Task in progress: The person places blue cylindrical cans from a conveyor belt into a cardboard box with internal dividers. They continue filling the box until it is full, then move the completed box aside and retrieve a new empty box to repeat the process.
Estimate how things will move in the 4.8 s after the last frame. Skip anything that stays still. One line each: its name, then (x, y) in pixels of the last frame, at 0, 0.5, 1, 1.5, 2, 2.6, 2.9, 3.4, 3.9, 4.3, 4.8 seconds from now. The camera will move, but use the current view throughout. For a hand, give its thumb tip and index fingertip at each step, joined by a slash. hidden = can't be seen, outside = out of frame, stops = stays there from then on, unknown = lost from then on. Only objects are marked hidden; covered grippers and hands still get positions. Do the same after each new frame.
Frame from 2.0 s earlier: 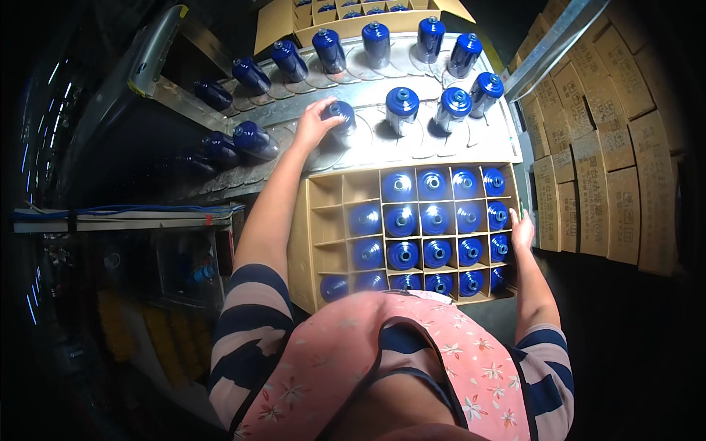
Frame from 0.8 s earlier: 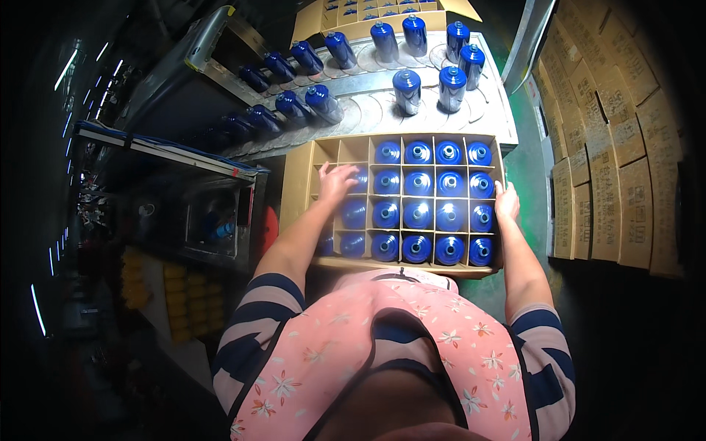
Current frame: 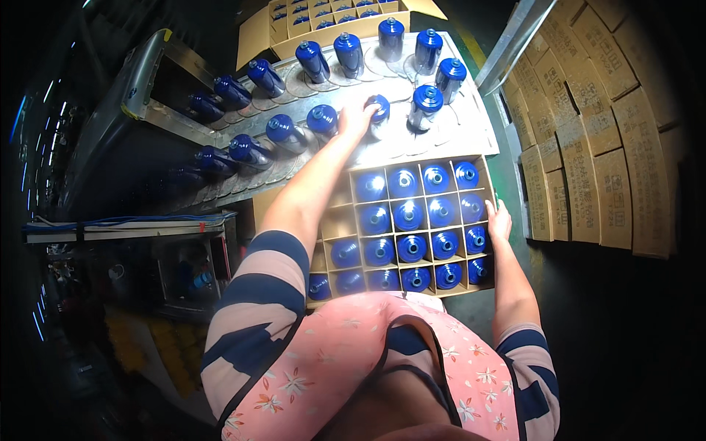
green utility knife: (496, 202) (499, 202) hidden hidden hidden (493, 204) (490, 203) (487, 200) (379, 181) (333, 207) (349, 193)
cardboard box with dividers: (395, 232) (393, 229) (394, 211) (386, 207) (399, 218) (400, 227) (395, 228) (389, 218) (379, 214) stops
blue bottle: (377, 115) (354, 120) hidden hidden hidden hidden hidden hidden hidden hidden hidden
blue bottle: hidden hidden hidden hidden hidden (269, 141) (283, 134) (293, 128) (271, 157) (271, 157) hidden
left hand: (377, 107)/(371, 95) (291, 242)/(271, 236) (300, 268)/(294, 267) (296, 263)/(295, 263) (299, 263)/(296, 263) (262, 197)/(255, 186) (280, 129)/(271, 120) (294, 121)/(283, 109) (369, 212)/(370, 190) (334, 226)/(339, 218) (284, 210)/(272, 205)
right hand: (487, 202)/(496, 202) (490, 199)/(503, 199) (485, 192)/(489, 194) (486, 193)/(491, 196) (485, 197)/(494, 200) (488, 199)/(496, 202) (486, 198)/(491, 205) (486, 195)/(489, 199) (367, 185)/(357, 178) (329, 217)/(324, 211) (354, 207)/(351, 192)

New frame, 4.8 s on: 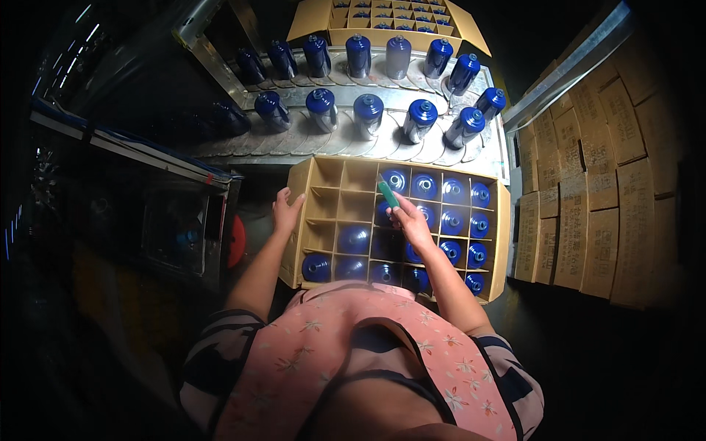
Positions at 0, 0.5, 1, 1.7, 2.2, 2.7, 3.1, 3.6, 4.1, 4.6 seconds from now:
green utility knife: (388, 194) (334, 82) (328, 98) (315, 94) (305, 91) stops
blue bottle: hidden hidden hidden hidden hidden hidden (209, 100) (209, 100) (304, 88) (364, 105)
left hand: (304, 197)/(289, 190) (306, 215)/(296, 206) (295, 219)/(287, 211) (273, 203)/(268, 198) (270, 200)/(266, 193) (262, 204)/(259, 188) (268, 207)/(270, 197) (271, 201)/(274, 191) stops
right hand: (394, 209)/(390, 194) (344, 82)/(341, 79) (348, 96)/(347, 91) (318, 216)/(319, 208) (320, 219)/(326, 203) (321, 213)/(326, 200) (320, 210)/(324, 198) (318, 209)/(323, 198) (348, 94)/(372, 80) (391, 99)/(405, 92)

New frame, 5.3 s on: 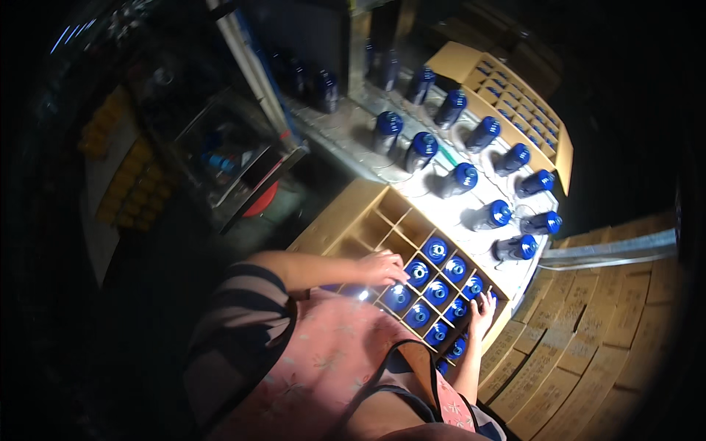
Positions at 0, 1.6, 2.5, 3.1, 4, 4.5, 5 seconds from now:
blue bottle: (397, 295) (412, 150) (488, 213) (512, 236) hidden hidden hidden
left hand: (393, 285)/(405, 283) (402, 145)/(408, 129) (493, 213)/(501, 202) (456, 259)/(467, 254) (403, 336)/(430, 335) (391, 353)/(411, 353) (415, 419)/(415, 415)
right hand: (473, 304)/(481, 296) (473, 319)/(487, 314) (471, 319)/(485, 314) (475, 308)/(487, 305) (410, 405)/(417, 404) (365, 440)/(370, 440) outside

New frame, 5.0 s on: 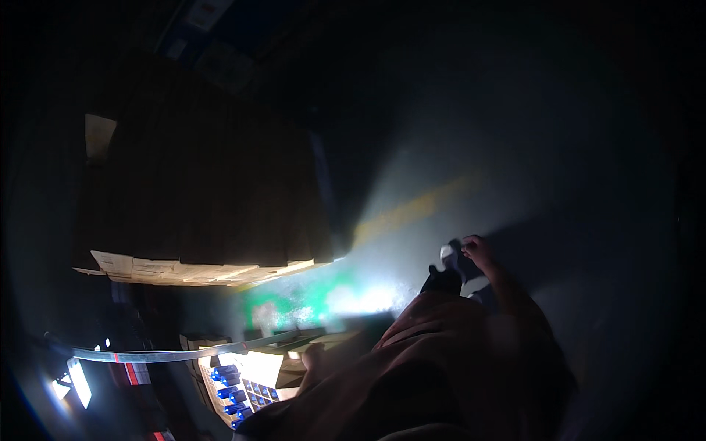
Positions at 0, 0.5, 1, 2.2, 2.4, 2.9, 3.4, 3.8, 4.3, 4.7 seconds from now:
cardboard box with dividers: (260, 386) (260, 386) (260, 386) (260, 386) (260, 386) (260, 386) (260, 386) (260, 386) (273, 437) outside
left hand: (322, 345)/(324, 345) (355, 211)/(358, 210) (390, 188)/(394, 191) (456, 220)/(455, 223) (453, 240)/(452, 240) (489, 310)/(486, 310) (504, 342)/(505, 343) (435, 428)/(437, 426) outside outside
right hand: (465, 248)/(463, 242) (533, 168)/(528, 173) (475, 82)/(474, 81) (449, 104)/(448, 107) (443, 136)/(443, 138) (398, 231)/(397, 234) (351, 323)/(353, 323) (283, 371)/(280, 366) (281, 381)/(277, 372) (286, 376)/(279, 368)

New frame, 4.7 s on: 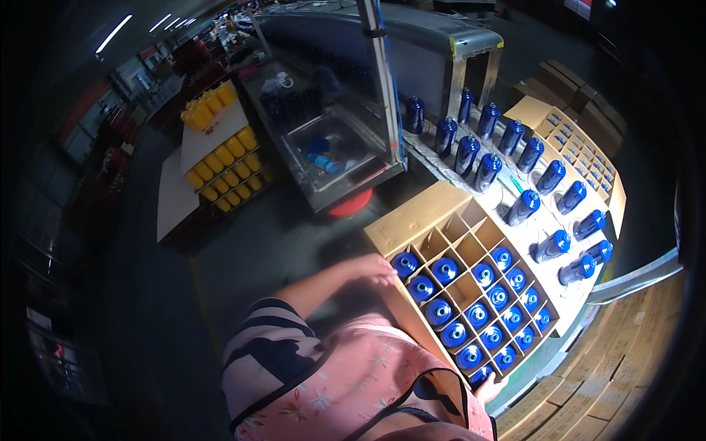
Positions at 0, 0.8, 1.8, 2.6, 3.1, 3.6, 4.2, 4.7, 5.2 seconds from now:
blue bottle: (501, 259) (501, 259) (501, 259) (502, 262) (492, 148) (494, 160) (528, 175) stops
blue bottle: hidden (509, 191) (553, 225) (548, 192) (548, 192) hidden hidden hidden hidden
blue bottle: hidden hidden hidden (506, 144) (506, 144) (506, 144) (547, 196) (550, 221) (550, 221)
left hand: (396, 269)/(395, 275) (435, 248)/(444, 245) (549, 233)/(552, 225) (494, 270)/(506, 265) (471, 148)/(478, 135) (488, 163)/(490, 154) (534, 221)/(538, 214) (488, 224)/(495, 221) (422, 224)/(429, 219)
right hand: (494, 374)/(510, 372) (496, 385)/(501, 388) (489, 389)/(495, 390) (490, 392)/(495, 393) (491, 392)/(497, 393) (488, 395)/(495, 395) (488, 392)/(495, 392) (488, 395)/(495, 395) (494, 391)/(499, 392)

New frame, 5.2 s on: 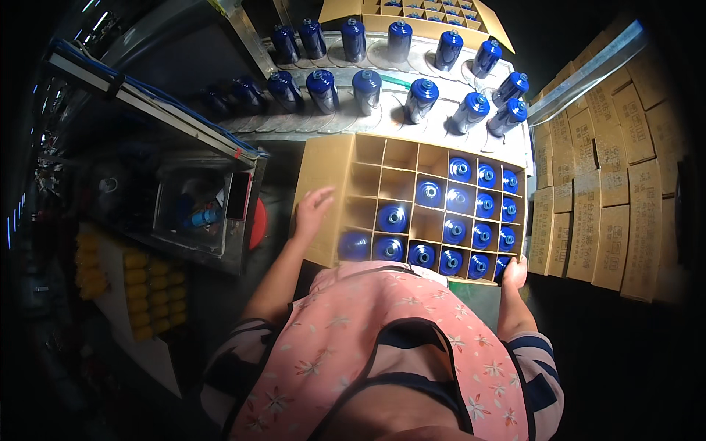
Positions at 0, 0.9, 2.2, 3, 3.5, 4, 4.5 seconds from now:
cardboard box with dividers: (425, 207) (427, 217) (419, 218) (425, 208) (422, 211) (420, 224) (424, 220)
blue bottle: (354, 246) (354, 246) (354, 246) (351, 231) (298, 101) (327, 101) (337, 98)
left hand: (330, 198)/(332, 188) (426, 96)/(423, 85) (367, 150)/(373, 142) (341, 234)/(343, 218) (290, 87)/(285, 78) (326, 91)/(323, 79) (414, 200)/(423, 186)

